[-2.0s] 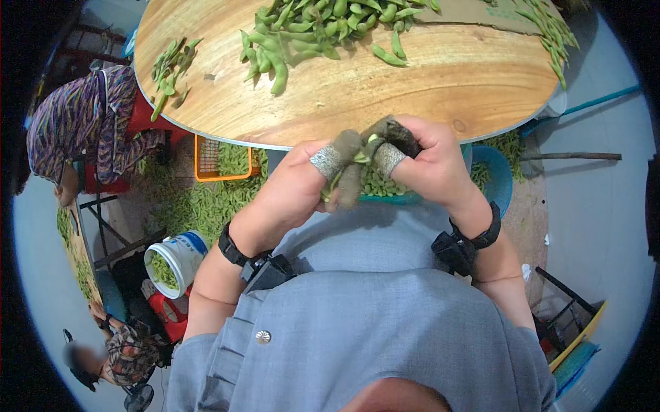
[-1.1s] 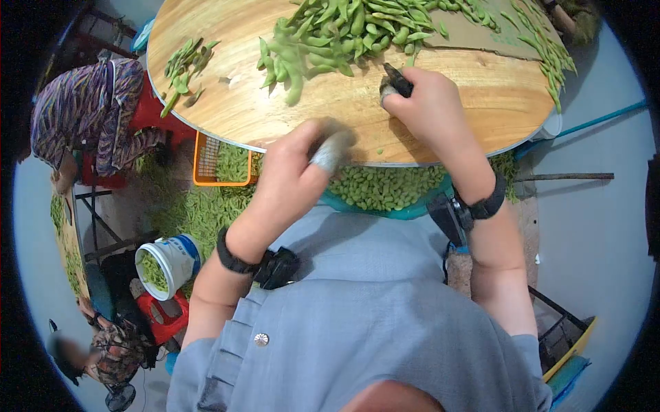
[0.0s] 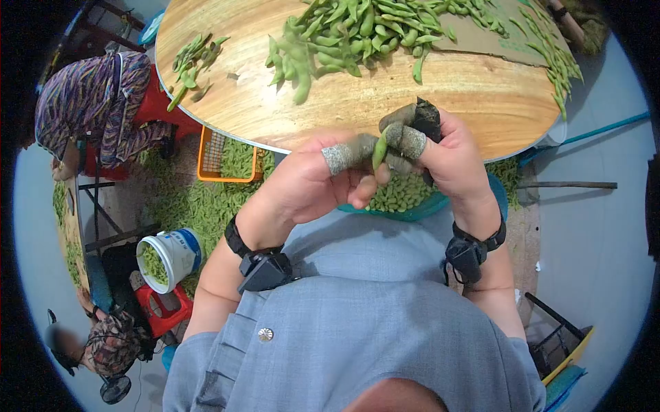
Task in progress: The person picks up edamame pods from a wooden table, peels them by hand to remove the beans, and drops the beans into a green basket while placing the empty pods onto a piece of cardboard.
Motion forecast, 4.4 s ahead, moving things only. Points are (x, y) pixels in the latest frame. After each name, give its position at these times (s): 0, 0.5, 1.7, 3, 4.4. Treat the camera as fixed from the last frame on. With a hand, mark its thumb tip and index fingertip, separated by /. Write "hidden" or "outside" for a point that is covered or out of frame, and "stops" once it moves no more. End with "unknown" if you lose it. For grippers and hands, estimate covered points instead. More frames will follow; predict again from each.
small black-handled knife: (428, 123) (408, 149) (401, 154) (408, 202) (434, 110)
green edamame pod: (379, 150) (378, 135) (370, 136) (381, 215) hidden
green edamame pod: (419, 68) (419, 68) (419, 68) (419, 68) (409, 114)
left hand: (362, 144)/(381, 145) (368, 151)/(374, 141) (362, 157)/(359, 146) (368, 233)/(366, 223) (343, 124)/(346, 102)
right hand: (398, 133)/(385, 126) (404, 165)/(385, 145) (396, 168)/(371, 142) (385, 214)/(386, 216) (416, 119)/(424, 108)

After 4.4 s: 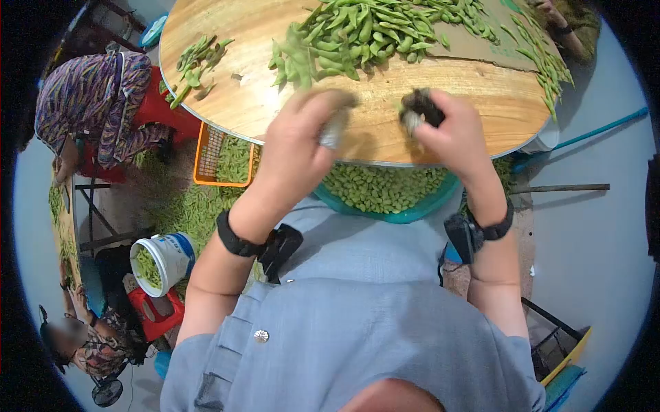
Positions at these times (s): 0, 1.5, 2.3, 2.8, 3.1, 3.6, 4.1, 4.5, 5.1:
small black-handled knife: (428, 109) (399, 159) (412, 162) (376, 167) (318, 83) (364, 92) (395, 148) (395, 144) (414, 165)
green edamame pod: (404, 111) (376, 146) (384, 161) (333, 166) (321, 164) (346, 156) (355, 157) (306, 184) hidden
green edamame pod: (304, 76) (304, 76) (304, 76) (304, 76) (304, 76) (332, 94) (362, 135) (364, 134) (380, 159)
left hand: (344, 118)/(347, 99) (366, 159)/(367, 153) (368, 173)/(371, 168) (316, 186)/(326, 178) (312, 178)/(316, 173) (327, 171)/(335, 158) (328, 171)/(338, 161) (304, 199)/(299, 180) (322, 158)/(338, 136)
right hand: (411, 117)/(418, 108) (397, 169)/(375, 147) (400, 168)/(393, 149) (375, 178)/(377, 161) (311, 99)/(327, 88) (358, 103)/(369, 93) (381, 161)/(387, 142) (395, 153)/(394, 132) (418, 174)/(412, 155)

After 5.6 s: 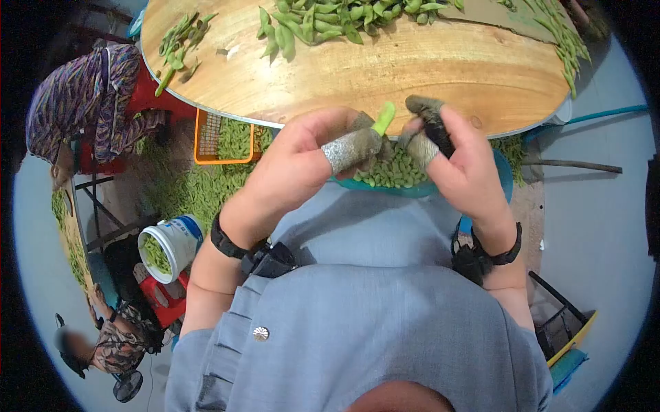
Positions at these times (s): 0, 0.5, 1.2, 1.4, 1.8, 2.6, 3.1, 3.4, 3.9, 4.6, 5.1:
small black-handled knife: (437, 134) (408, 137) (410, 138) (410, 132) (417, 143) (430, 128) (422, 149) (424, 127) (426, 113) (428, 111) (432, 124)
green edamame pod: (383, 121) (375, 118) (382, 126) (379, 114) (381, 125) (391, 137) (377, 120) (392, 115) (397, 101) (399, 98) (404, 102)
left hand: (367, 147)/(384, 142) (372, 150)/(376, 149) (371, 148)/(371, 135) (361, 131)/(364, 122) (357, 139)/(379, 141) (368, 152)/(382, 160) (358, 144)/(369, 149) (374, 148)/(378, 160) (377, 135)/(374, 125) (357, 94)/(375, 121) (374, 119)/(375, 119)
right hand: (422, 139)/(412, 108) (413, 160)/(384, 132) (411, 145)/(383, 125) (409, 145)/(384, 121) (416, 156)/(392, 136) (405, 134)/(400, 132) (396, 161)/(393, 150) (405, 133)/(395, 137) (398, 125)/(388, 123) (402, 125)/(391, 111) (394, 137)/(395, 115)

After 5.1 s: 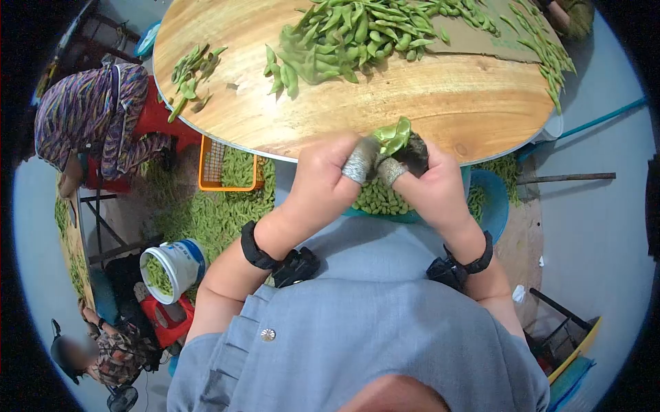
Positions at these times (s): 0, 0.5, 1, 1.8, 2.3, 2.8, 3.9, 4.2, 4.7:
small black-handled knife: (417, 156) (415, 164) (383, 123) (379, 136) (342, 73) (396, 123) (384, 146) (383, 150) (400, 147)
green edamame pod: (392, 137) (383, 153) (242, 196) hidden hidden hidden hidden hidden hidden
green edamame pod: hidden hidden hidden hidden (333, 77) (347, 130) (363, 137) (357, 135) (369, 155)
left hand: (366, 154)/(367, 154) (359, 168)/(356, 166) (226, 202)/(221, 207) (297, 165)/(312, 142) (243, 204)/(234, 181) (329, 139)/(344, 142) (353, 142)/(358, 145) (340, 151)/(343, 137) (356, 167)/(364, 162)
right hand: (383, 168)/(385, 149) (393, 171)/(393, 147) (370, 137)/(377, 124) (358, 154)/(359, 144) (337, 82)/(353, 80) (374, 130)/(367, 118) (382, 161)/(359, 137) (383, 165)/(358, 135) (385, 152)/(385, 144)

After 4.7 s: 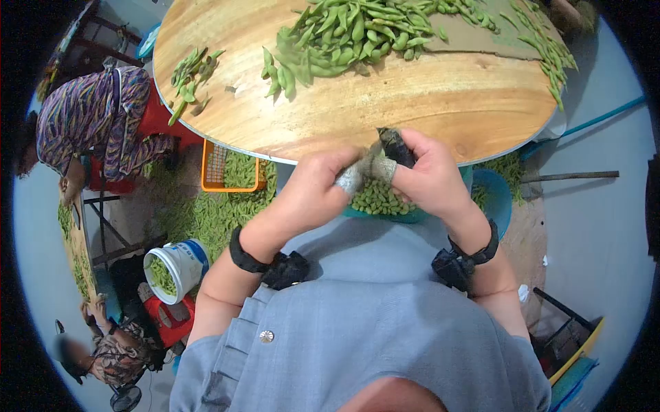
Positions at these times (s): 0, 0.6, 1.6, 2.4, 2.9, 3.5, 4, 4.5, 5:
small black-handled knife: (397, 149) (376, 50) (394, 140) (397, 164) (395, 166) (410, 160) (405, 183) (381, 192) (419, 116)
green edamame pod: hidden (364, 51) (361, 121) (376, 149) (373, 149) (372, 181) (363, 180) (367, 179) (266, 205)
left hand: (353, 170)/(361, 164) (242, 220)/(239, 207) (358, 148)/(369, 144) (360, 170)/(370, 170) (370, 174)/(366, 165) (366, 192)/(376, 201) (346, 188)/(360, 189) (355, 216)/(372, 193) (264, 225)/(267, 198)
right hand: (382, 155)/(382, 146) (370, 58)/(385, 54) (393, 163)/(370, 125) (398, 168)/(373, 145) (397, 174)/(373, 145) (388, 172)/(387, 156) (396, 195)/(392, 179) (374, 208)/(385, 188) (407, 125)/(406, 108)

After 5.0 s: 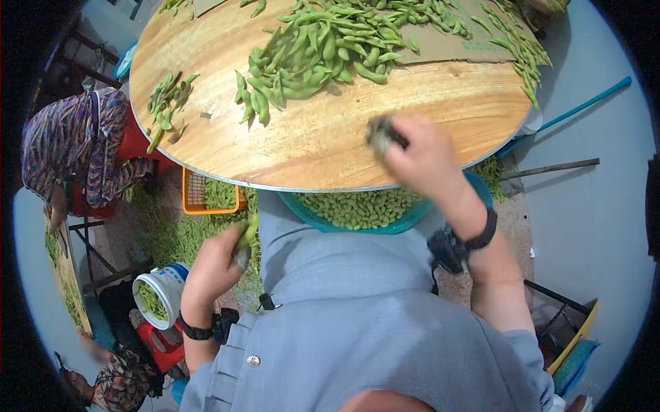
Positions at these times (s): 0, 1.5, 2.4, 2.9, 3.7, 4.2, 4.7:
small black-handled knife: (392, 134) (389, 174) (392, 185) (384, 182) (374, 198) (380, 192) (370, 190)
green edamame pod: (369, 73) (358, 159) (355, 169) (361, 197) (348, 198) (325, 193) (328, 208)
left hand: (248, 251)/(248, 224) (357, 182)/(362, 175) (356, 190)/(354, 184) (360, 221)/(367, 224) (340, 225)/(353, 215) (315, 209)/(323, 196) (316, 212)/(329, 213)
right hand: (381, 144)/(378, 127) (390, 190)/(364, 159) (390, 193)/(368, 173) (370, 205)/(365, 199) (361, 206)/(364, 196) (373, 202)/(375, 192) (355, 204)/(357, 202)

